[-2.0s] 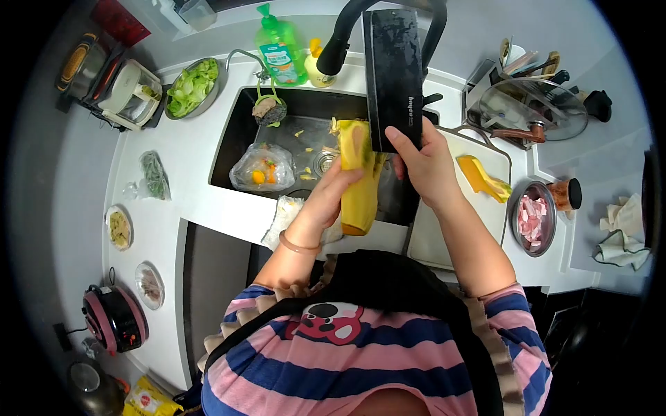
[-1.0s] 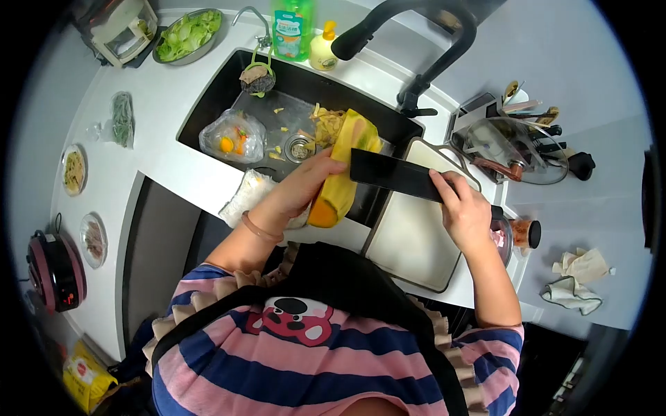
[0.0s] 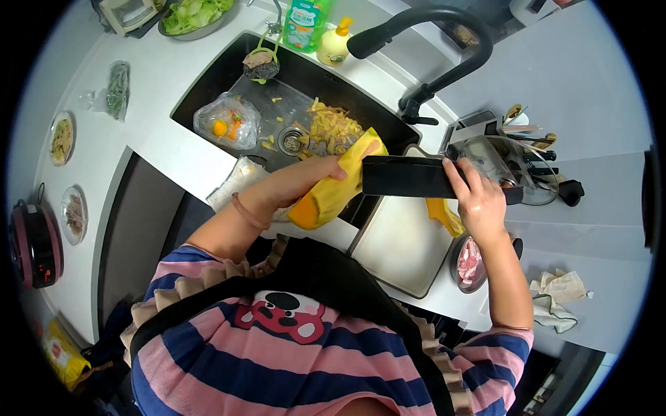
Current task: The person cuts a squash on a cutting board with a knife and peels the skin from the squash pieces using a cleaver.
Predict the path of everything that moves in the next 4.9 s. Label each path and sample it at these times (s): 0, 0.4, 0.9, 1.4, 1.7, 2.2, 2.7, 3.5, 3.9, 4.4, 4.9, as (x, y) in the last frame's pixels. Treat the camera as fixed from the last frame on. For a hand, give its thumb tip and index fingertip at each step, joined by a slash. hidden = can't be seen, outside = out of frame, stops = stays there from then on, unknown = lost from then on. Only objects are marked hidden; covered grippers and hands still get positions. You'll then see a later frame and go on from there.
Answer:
black cleaver: (418, 178) (456, 143) (453, 132) (390, 140) (382, 142) (382, 98) (392, 103) (391, 122) (409, 137) (417, 131) (417, 125)
long peeled squash piece: (339, 181) (343, 175) (364, 172) (373, 184) (361, 183) (346, 163) (352, 168) (344, 152) (346, 151) (347, 149) (348, 144)
left hand: (345, 169)/(357, 178) (343, 174)/(359, 169) (366, 177)/(366, 151) (366, 171)/(368, 157) (358, 179)/(361, 150) (351, 183)/(352, 134) (359, 186)/(358, 137) (364, 194)/(356, 138) (366, 187)/(350, 139) (361, 180)/(348, 137) (355, 177)/(350, 129)
right hand: (463, 190)/(450, 159) (480, 178)/(476, 160) (429, 170)/(428, 171) (398, 184)/(398, 165) (393, 184)/(392, 166) (397, 190)/(393, 169) (403, 196)/(401, 170) (396, 196)/(398, 168) (396, 191)/(399, 164) (395, 183)/(393, 170) (395, 175)/(395, 167)

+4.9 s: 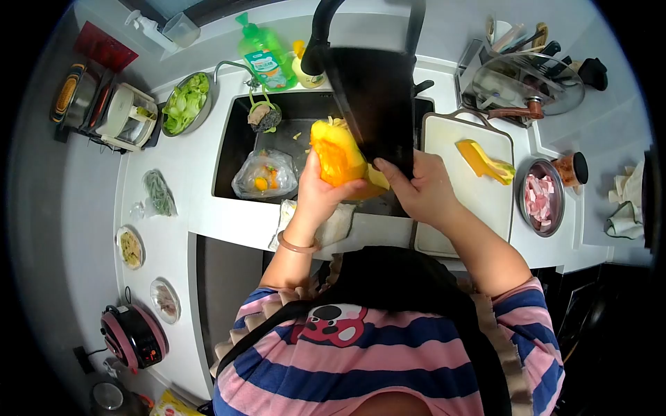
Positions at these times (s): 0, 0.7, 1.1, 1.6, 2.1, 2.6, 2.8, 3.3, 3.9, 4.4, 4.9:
black cleaver: (377, 108) (355, 89) (361, 98) (363, 90) (367, 93) (364, 101) (373, 98) (385, 93) (365, 114) (363, 142) (401, 143)
long peeled squash piece: (340, 156) (340, 176) (353, 183) (359, 187) (365, 191) (362, 198) (368, 192) (365, 189) (296, 177) (294, 176) (305, 166)
left hand: (361, 180)/(336, 142) (307, 170)/(346, 147) (321, 176)/(357, 154) (324, 174)/(368, 149) (332, 170)/(380, 161) (334, 168)/(381, 169) (340, 164)/(384, 163) (347, 162)/(368, 161) (262, 164)/(306, 149) (259, 164)/(293, 151) (284, 153)/(300, 145)
right hand: (379, 166)/(382, 156) (373, 141)/(374, 133) (362, 136)/(365, 127) (359, 133)/(368, 116) (360, 137)/(372, 117) (364, 144)/(373, 133) (364, 137)/(376, 127) (366, 141)/(379, 130) (364, 155)/(374, 133) (374, 165)/(385, 160) (394, 177)/(406, 164)

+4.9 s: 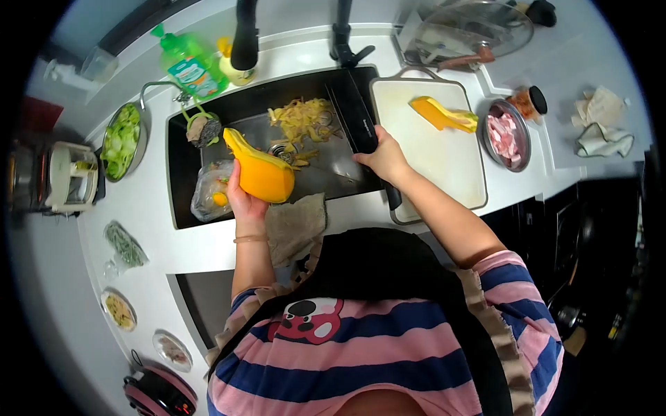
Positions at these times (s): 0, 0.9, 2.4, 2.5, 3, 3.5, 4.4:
black cleaver: (355, 116) (494, 149) (478, 156) (478, 164) (461, 171) (444, 169) (427, 163)
long peeled squash piece: (260, 170) (420, 149) (434, 157) stops
left hand: (235, 162)/(250, 148) (415, 164)/(435, 136) (325, 161)/(321, 158) (321, 168)/(319, 162) (379, 151)/(371, 136) (404, 150)/(400, 139) (405, 151)/(395, 144)
right hand: (356, 154)/(365, 137) (495, 167)/(490, 164) (491, 194)/(488, 185) (490, 203)/(492, 194) (483, 199)/(487, 195) (468, 197)/(474, 190) (454, 190)/(457, 184)

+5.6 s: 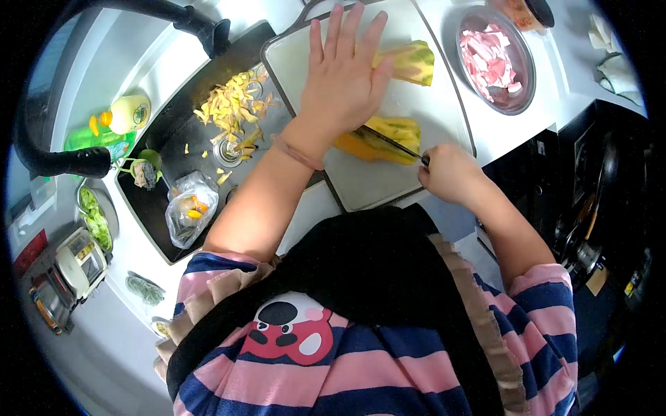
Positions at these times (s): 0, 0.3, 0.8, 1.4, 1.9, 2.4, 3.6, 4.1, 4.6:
black cleaver: (383, 137) (374, 144) (381, 144) (489, 129) (445, 170) (435, 113) (350, 160) (331, 148) (369, 133)
long peeled squash piece: (379, 139) (379, 139) (379, 139) (403, 96) (358, 55) stops
flared squash wedge with skin patches: (402, 63) (402, 63) (402, 63) (402, 63) (388, 60) (266, 117) (330, 160) (332, 158) (360, 174)
left hand: (392, 64)/(386, 18) (377, 82)/(369, 39) (331, 195)/(334, 138) (406, 133)/(411, 86) (372, 80)/(371, 49) (285, 133)/(282, 122) (344, 193)/(330, 171) (343, 193)/(329, 166) (379, 199)/(366, 165)
right hand: (424, 173)/(432, 173) (412, 165)/(415, 167) (430, 171)/(439, 170) (475, 183)/(471, 189) (476, 199)/(483, 197) (473, 140)/(483, 139) (396, 196)/(391, 171) (387, 186)/(381, 160) (417, 179)/(410, 158)

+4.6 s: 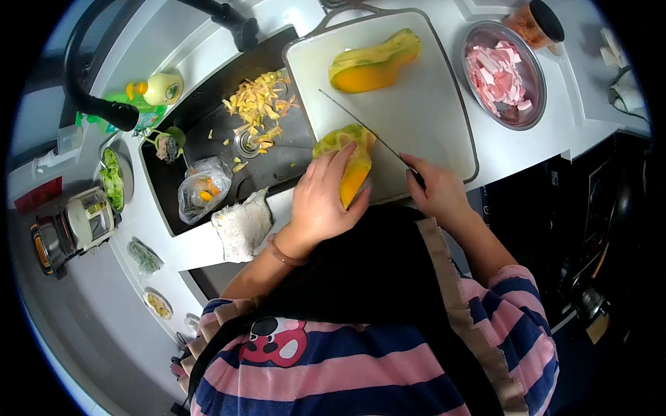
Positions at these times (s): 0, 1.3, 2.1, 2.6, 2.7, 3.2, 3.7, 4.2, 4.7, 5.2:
black cleaver: (367, 129) (354, 161) (343, 153) (349, 136) (344, 118) (399, 98) (431, 127) (409, 129) (426, 126) (396, 128)
flared squash wedge with skin patches: (348, 158) (348, 159) (347, 159) (340, 154) (327, 157) (278, 153) (348, 147) (351, 147) (360, 140) (343, 141)
left hand: (365, 188)/(354, 151) (348, 184)/(342, 160) (351, 187)/(343, 164) (346, 174)/(337, 148) (335, 167)/(325, 148) (243, 158)/(264, 140) (333, 181)/(329, 145) (356, 190)/(328, 149) (348, 175)/(336, 147) (344, 169)/(327, 147)
right hand: (410, 178)/(405, 158) (404, 203)/(397, 176) (392, 194)/(385, 169) (385, 177)/(377, 151) (383, 172)/(377, 148) (404, 154)/(413, 168) (439, 170)/(441, 183) (422, 169)/(429, 186) (436, 171)/(438, 185) (418, 178)/(423, 189)

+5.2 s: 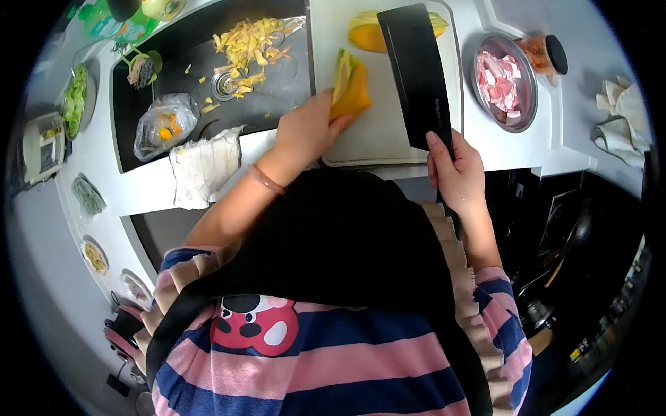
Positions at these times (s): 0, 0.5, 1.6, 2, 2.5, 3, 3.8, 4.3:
black cleaver: (418, 83) (431, 85) (415, 57) (424, 54) (422, 60) (407, 59) stops
flared squash wedge with skin patches: (350, 87) (376, 85) (382, 89) (381, 88) (381, 92) stops
left hand: (343, 116)/(330, 90) (356, 125)/(346, 108) (351, 123)/(352, 105) (352, 121)/(350, 112) stops
right hand: (429, 135)/(428, 149) (439, 133)/(436, 149) (426, 92)/(434, 111) (409, 95)/(423, 107) (409, 108)/(424, 113) (407, 112)/(430, 113) (402, 114)/(422, 119) (399, 117)/(416, 119)

